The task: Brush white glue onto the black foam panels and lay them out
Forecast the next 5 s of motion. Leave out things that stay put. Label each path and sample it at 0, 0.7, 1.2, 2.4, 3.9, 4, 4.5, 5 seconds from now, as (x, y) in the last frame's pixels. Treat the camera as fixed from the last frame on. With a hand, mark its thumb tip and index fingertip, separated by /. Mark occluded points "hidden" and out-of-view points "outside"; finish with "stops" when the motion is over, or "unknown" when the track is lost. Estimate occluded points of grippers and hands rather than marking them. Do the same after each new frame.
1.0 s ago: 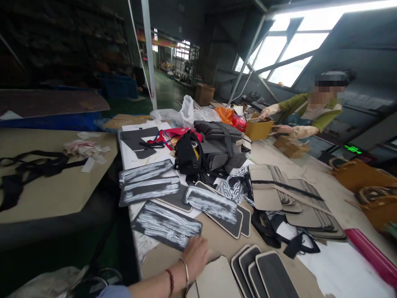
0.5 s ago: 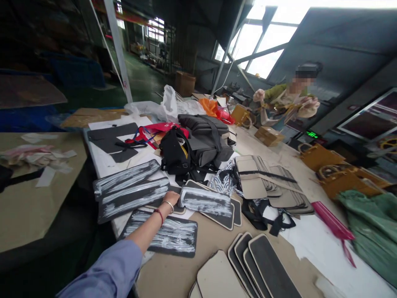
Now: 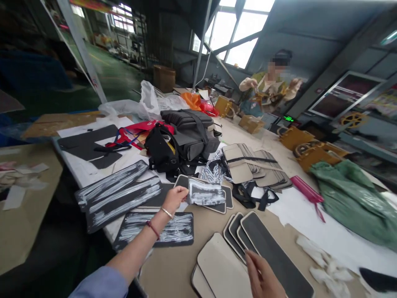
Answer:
black foam panel: (207, 195) (252, 243) (294, 291) (233, 292) stops
beige backing panel: (222, 267) (222, 267) (222, 267) (222, 267) (222, 267) (222, 267) (222, 267) outside
left hand: (189, 191)/(188, 194) (220, 218)/(220, 212) unknown

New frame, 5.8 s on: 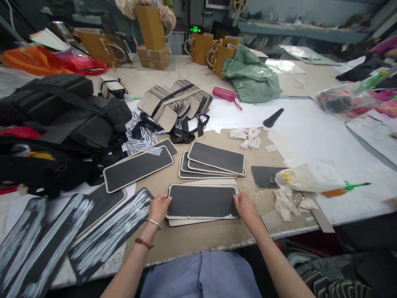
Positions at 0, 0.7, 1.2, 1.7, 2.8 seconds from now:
left hand: (172, 197)/(170, 200) (174, 205)/(171, 206) (173, 205)/(172, 206) (171, 204)/(172, 208) (173, 203)/(172, 203)
right hand: (236, 197)/(237, 200) (238, 197)/(239, 199) (237, 197)/(238, 199) (235, 197)/(237, 200) (216, 198)/(218, 183)

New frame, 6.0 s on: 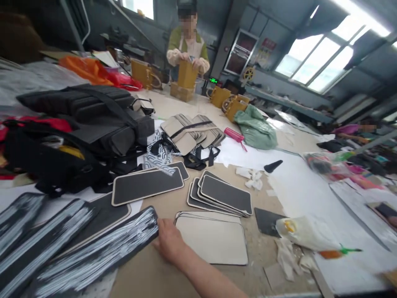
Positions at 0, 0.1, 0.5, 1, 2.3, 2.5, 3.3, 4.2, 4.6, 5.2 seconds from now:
black foam panel: (99, 255) (94, 249) (115, 235) (214, 243) (215, 238) (214, 239) (214, 241) stops
right hand: (154, 244)/(155, 224) (155, 242)/(155, 226) (183, 227)/(179, 227) (245, 237)/(245, 243) (238, 226)/(239, 226) (237, 226)/(238, 226) (245, 233)/(243, 235) (243, 236)/(244, 240) stops

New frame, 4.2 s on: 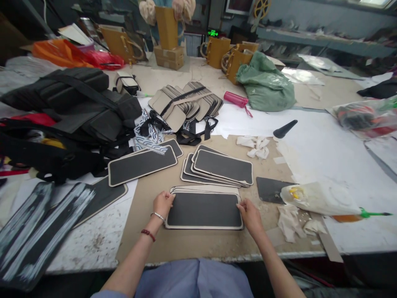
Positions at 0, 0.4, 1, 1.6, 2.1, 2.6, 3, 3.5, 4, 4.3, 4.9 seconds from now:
left hand: (174, 195)/(171, 199) (173, 195)/(171, 199) (173, 196)/(171, 198) (180, 226)/(180, 210) (179, 228)/(183, 216) (179, 226)/(183, 215) stops
right hand: (238, 205)/(241, 208) (237, 204)/(240, 207) (236, 204)/(240, 207) (237, 205)/(239, 208) (237, 206)/(239, 208) (237, 207)/(239, 208) (238, 207)/(237, 198) (234, 204)/(236, 198) (233, 201)/(235, 200) (235, 201)/(238, 200) (234, 204)/(236, 207)

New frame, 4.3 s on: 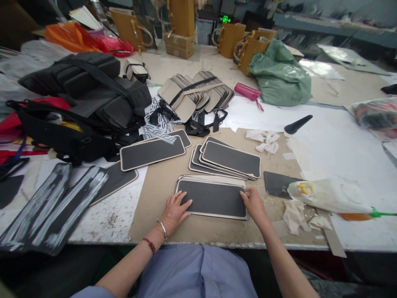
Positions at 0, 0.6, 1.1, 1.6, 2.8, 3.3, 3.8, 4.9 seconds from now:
left hand: (187, 211)/(192, 202) (187, 210)/(192, 202) (188, 211)/(192, 202) (176, 201)/(175, 199) (177, 202)/(180, 196) (171, 200)/(175, 195) (173, 199)/(177, 195) (179, 191)/(179, 194)

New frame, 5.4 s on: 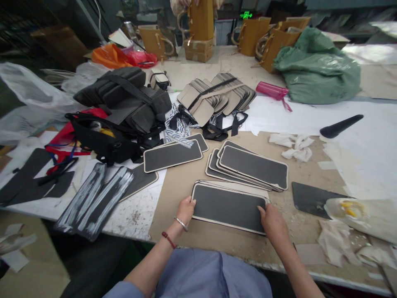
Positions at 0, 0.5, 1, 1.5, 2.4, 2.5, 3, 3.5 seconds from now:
left hand: (199, 200)/(198, 203) (198, 196)/(198, 202) (195, 198)/(197, 202) (201, 197)/(201, 196) (200, 197)/(200, 192) (200, 197)/(201, 192) (202, 199)/(202, 192) (201, 198)/(199, 194)
right hand: (261, 207)/(263, 212) (260, 207)/(263, 212) (261, 207)/(262, 211) (272, 212)/(273, 215) unknown

